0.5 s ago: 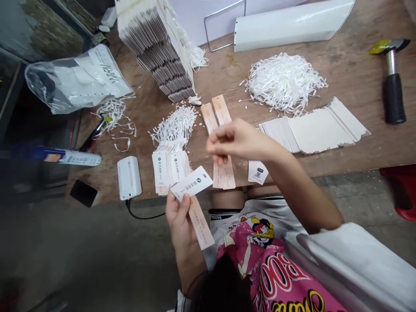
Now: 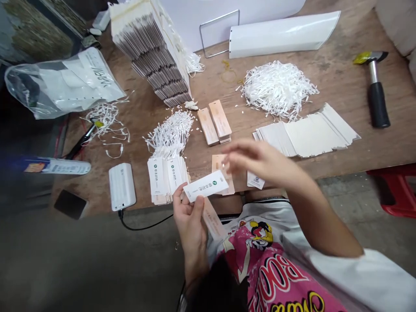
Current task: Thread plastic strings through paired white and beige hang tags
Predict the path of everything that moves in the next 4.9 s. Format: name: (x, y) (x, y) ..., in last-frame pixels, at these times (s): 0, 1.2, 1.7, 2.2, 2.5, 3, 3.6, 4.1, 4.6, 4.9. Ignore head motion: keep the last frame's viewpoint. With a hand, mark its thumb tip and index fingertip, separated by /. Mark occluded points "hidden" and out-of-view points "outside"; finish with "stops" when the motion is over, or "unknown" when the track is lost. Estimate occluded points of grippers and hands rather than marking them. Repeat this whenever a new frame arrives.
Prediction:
white hang tag with green logo: (206, 186) (232, 214) (210, 193) (274, 143) (269, 175) (254, 212) (242, 202) (216, 207) (222, 198) (231, 192)
beige hang tag: (213, 220) (234, 226) (219, 206) hidden hidden hidden hidden hidden hidden hidden
white plastic string: hidden hidden (327, 44) hidden (317, 129) (312, 143) (314, 134) (281, 220) (250, 209) (253, 211)
left hand: (203, 193)/(187, 184) (230, 197)/(228, 194) (217, 186)/(216, 178) (298, 152)/(303, 150) (288, 185)/(296, 202) (262, 202)/(263, 221) (250, 196)/(257, 209) (232, 204)/(237, 199) (237, 201)/(239, 191) (232, 194)/(227, 181)
right hand: (220, 157)/(219, 157) (264, 105)/(270, 112) (323, 40)/(320, 42) unknown

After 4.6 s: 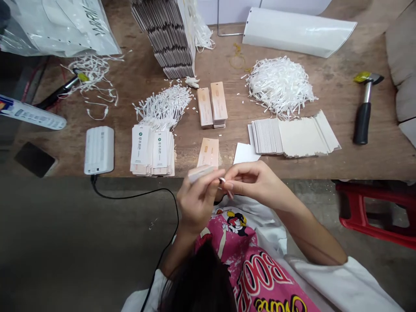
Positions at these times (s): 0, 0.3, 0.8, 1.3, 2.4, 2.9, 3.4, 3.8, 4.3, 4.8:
white hang tag with green logo: (203, 174) (214, 173) (222, 174) (223, 173) (226, 172) (228, 173) (229, 174) (231, 175) (231, 181) (230, 180)
white plastic string: (228, 188) (230, 191) (233, 188) (232, 181) (233, 177) (235, 184) (234, 178) (239, 175) (246, 171) (253, 166)
left hand: (217, 180)/(221, 170) (214, 175)/(212, 163) (224, 177)/(222, 167) (223, 176)/(222, 171) (226, 177)/(228, 167) (227, 179)/(232, 166) (228, 179)/(231, 167) (230, 179)/(235, 170) (236, 182)/(239, 172) (237, 177)/(239, 173)
right hand: (224, 192)/(225, 188) (219, 183)/(221, 183) (223, 186)/(225, 185) (228, 183)/(229, 183) (229, 183)/(233, 184) (229, 180)/(233, 188) (232, 179)/(232, 182) (233, 175)/(236, 181) (242, 167)/(238, 167) (273, 167)/(265, 166)

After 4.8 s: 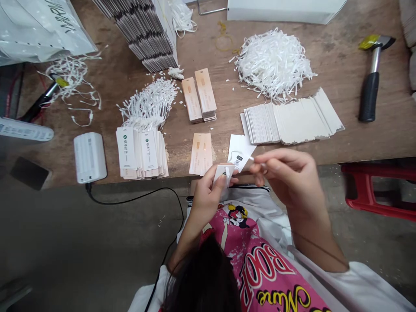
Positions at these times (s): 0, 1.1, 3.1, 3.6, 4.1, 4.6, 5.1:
white hang tag with green logo: (223, 176) (224, 175) (208, 176) (208, 176) (204, 174) (200, 176) (211, 197)
white plastic string: (243, 161) (233, 163) (215, 174) (215, 175) (212, 175) (225, 190) (239, 145)
left hand: (229, 173)/(233, 167) (230, 177)/(231, 172) (217, 168)/(220, 170) (216, 168)/(218, 169) (213, 165)/(215, 167) (202, 167)/(211, 166) (219, 189)/(218, 184)
right hand: (264, 160)/(257, 159) (236, 172)/(232, 172) unknown

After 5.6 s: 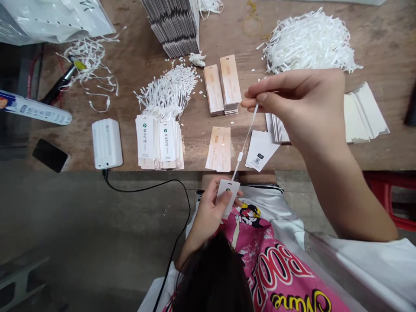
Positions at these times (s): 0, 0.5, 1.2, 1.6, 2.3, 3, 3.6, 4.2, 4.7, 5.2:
white hang tag with green logo: (226, 198) (209, 186) (168, 150) (168, 146) (167, 140) stops
white plastic string: (246, 142) (225, 126) (166, 92) (166, 92) (167, 91) hidden hidden hidden hidden hidden
white hang tag with green logo: hidden hidden hidden hidden (251, 148) (251, 148) (274, 159) (271, 159) (266, 164) (272, 166)
beige hang tag: hidden (220, 149) (220, 149) (220, 149) (220, 149) (220, 149) (221, 151) (247, 172) (241, 178) (242, 180)
left hand: (233, 190)/(230, 185) (212, 186)/(212, 184) (176, 173)/(176, 173) (169, 169)/(180, 179) (167, 167)/(184, 175) (201, 165)/(206, 161) (215, 152)/(210, 141) (244, 164)/(243, 159) (244, 166)/(241, 165) (247, 172)/(246, 173)
right hand: (258, 97)/(250, 95) (234, 78)/(225, 90) (165, 57)/(161, 64) (159, 57)/(157, 63) (157, 50)/(146, 44) unknown

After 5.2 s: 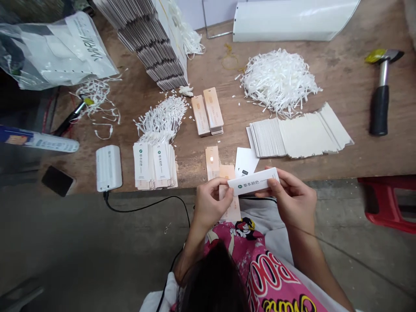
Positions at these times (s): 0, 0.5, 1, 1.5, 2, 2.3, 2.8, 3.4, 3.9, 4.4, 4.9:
white hang tag with green logo: (254, 181) (255, 177) (256, 177) (256, 180) (260, 180) (257, 182) (255, 189) (267, 196) (292, 190) (281, 182) (258, 173)
beige hang tag: (229, 195) (230, 197) (229, 197) (230, 197) (232, 201) (227, 207) (221, 206) (222, 206) (168, 117) (165, 107) (227, 166)
left hand: (232, 188)/(232, 188) (231, 183)/(235, 187) (231, 186)/(233, 190) (232, 184)/(234, 187) (237, 185)/(238, 186) (238, 193)/(235, 188) (235, 201)/(233, 200) (235, 201)/(234, 202) (168, 98)/(167, 102) (170, 95)/(150, 79) (234, 157)/(223, 147)
right hand: (268, 179)/(266, 168) (268, 174)/(268, 165) (268, 175)/(269, 165) (268, 183)/(269, 171) (273, 181)/(272, 171) (273, 178)/(271, 169) (269, 185)/(265, 178) (286, 188)/(283, 183) (312, 189)/(306, 178) (301, 180)/(294, 174) (273, 176)/(273, 176)

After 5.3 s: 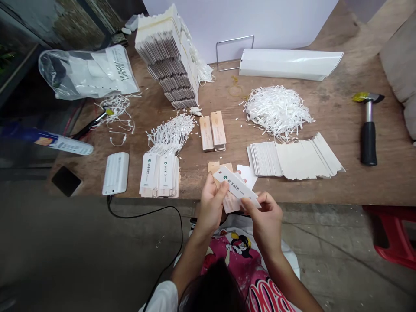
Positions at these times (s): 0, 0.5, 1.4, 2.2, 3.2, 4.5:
white hang tag with green logo: (237, 186) (228, 191) (213, 193) (211, 202) (231, 153) (229, 182)
beige hang tag: (229, 195) (226, 201) (212, 203) hidden hidden hidden
white plastic string: hidden hidden hidden hidden (278, 116) (272, 140)
left hand: (230, 178)/(225, 169) (224, 180)/(222, 171) (209, 184)/(210, 175) (210, 189)/(212, 188) (255, 162)/(263, 153) (237, 178)/(237, 164)
right hand: (242, 197)/(254, 209) (264, 197)/(260, 204) (252, 191)/(253, 183) (260, 126)/(257, 131) unknown

